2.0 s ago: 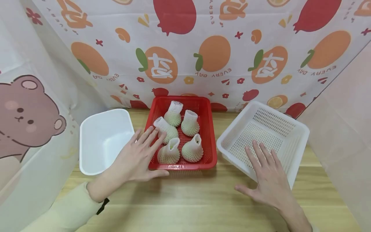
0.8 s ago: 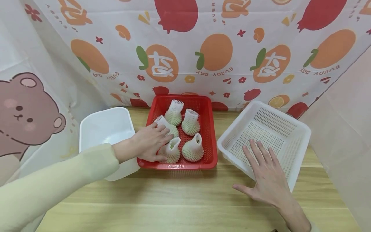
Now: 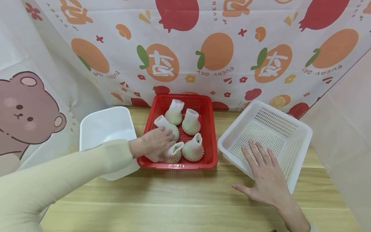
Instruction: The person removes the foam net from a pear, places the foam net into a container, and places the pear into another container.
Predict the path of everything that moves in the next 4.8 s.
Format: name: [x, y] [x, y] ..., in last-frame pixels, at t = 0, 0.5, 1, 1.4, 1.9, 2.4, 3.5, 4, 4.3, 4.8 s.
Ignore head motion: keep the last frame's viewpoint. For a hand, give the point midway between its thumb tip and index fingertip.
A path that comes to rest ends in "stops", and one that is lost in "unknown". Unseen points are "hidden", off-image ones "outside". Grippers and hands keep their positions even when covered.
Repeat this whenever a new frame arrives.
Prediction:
green pear: [172, 156] [173, 157] [172, 157] [171, 157] [170, 156] [172, 152] [177, 150] [178, 158] [180, 164] [183, 178]
white foam net: [174, 153] [175, 155] [176, 157] [175, 156] [174, 156] [177, 152] [182, 151] [183, 159] [183, 166] [186, 182]
left hand: [161, 152] [161, 153] [163, 155] [162, 155] [161, 155] [164, 151] [167, 148] [167, 156] [168, 161] [172, 177]

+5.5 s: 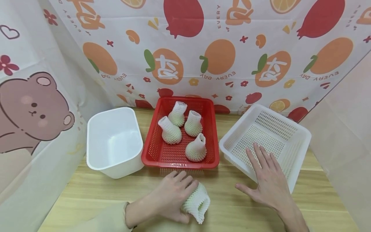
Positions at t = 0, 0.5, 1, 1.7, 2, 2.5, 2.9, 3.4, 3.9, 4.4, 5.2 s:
green pear: [194, 198] [193, 202] [193, 203] [196, 197] [198, 190] [202, 181] [206, 180] [208, 180] [212, 182] [216, 180] [214, 180]
white foam net: [197, 202] [196, 204] [196, 204] [197, 201] [198, 193] [201, 183] [203, 181] [204, 182] [207, 184] [211, 182] [207, 182]
left hand: [183, 201] [181, 206] [181, 205] [184, 200] [187, 193] [191, 183] [195, 180] [197, 180] [195, 185] [192, 188] [196, 186]
right hand: [233, 169] [233, 169] [231, 170] [226, 173] [219, 176] [208, 182] [203, 184] [201, 182] [204, 184] [210, 183] [207, 183]

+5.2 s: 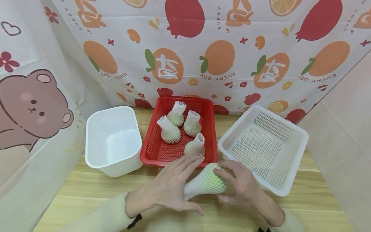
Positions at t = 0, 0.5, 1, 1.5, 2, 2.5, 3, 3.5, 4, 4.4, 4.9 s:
green pear: [212, 179] [209, 177] [206, 178] [204, 177] [202, 176] [203, 176] [205, 175] [207, 176] [211, 175] [216, 171] [223, 168]
white foam net: [206, 181] [204, 179] [203, 178] [202, 178] [200, 176] [200, 177] [201, 176] [202, 176] [202, 176] [198, 174] [191, 172]
left hand: [195, 185] [199, 181] [200, 178] [196, 178] [192, 176] [193, 175] [193, 173] [195, 174] [193, 174] [189, 174] [181, 172]
right hand: [206, 182] [202, 182] [197, 184] [200, 184] [204, 180] [202, 179] [199, 177] [201, 176] [205, 176] [211, 173] [218, 170]

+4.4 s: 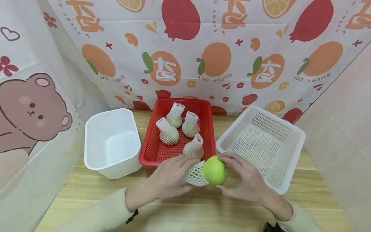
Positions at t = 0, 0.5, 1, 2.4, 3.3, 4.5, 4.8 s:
green pear: [214, 170] [221, 168] [225, 168] [229, 166] [229, 167] [232, 166] [235, 164]
white foam net: [197, 174] [190, 171] [178, 163] [130, 122] [125, 123] [117, 139] [117, 139]
left hand: [187, 174] [180, 172] [166, 164] [116, 126] [113, 125] [115, 128] [121, 128]
right hand: [209, 173] [216, 169] [219, 170] [223, 168] [223, 169] [226, 168] [229, 166]

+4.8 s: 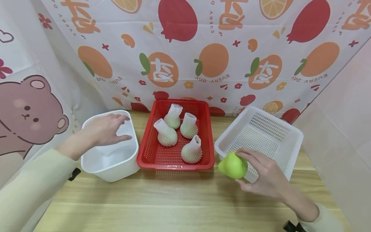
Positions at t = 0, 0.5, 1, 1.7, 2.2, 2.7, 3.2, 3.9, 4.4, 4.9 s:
green pear: [234, 166] [237, 163] [236, 153] [240, 145] [238, 142] [236, 144] [236, 146] [237, 147] [242, 152] [242, 152]
left hand: [119, 130] [134, 136] [151, 149] [158, 164] stops
right hand: [227, 167] [233, 165] [237, 155] [236, 146] [232, 143] [229, 145] [229, 145] [232, 146] [231, 140] [234, 140]

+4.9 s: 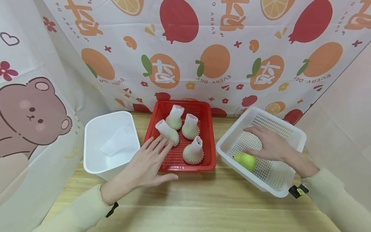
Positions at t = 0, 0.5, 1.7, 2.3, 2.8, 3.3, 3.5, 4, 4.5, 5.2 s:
left hand: [166, 160] [168, 156] [178, 150] [183, 148] [184, 149] [186, 154] [185, 155] [185, 155] [182, 153] [182, 147]
right hand: [235, 141] [234, 147] [223, 166] [222, 168] [222, 169] stops

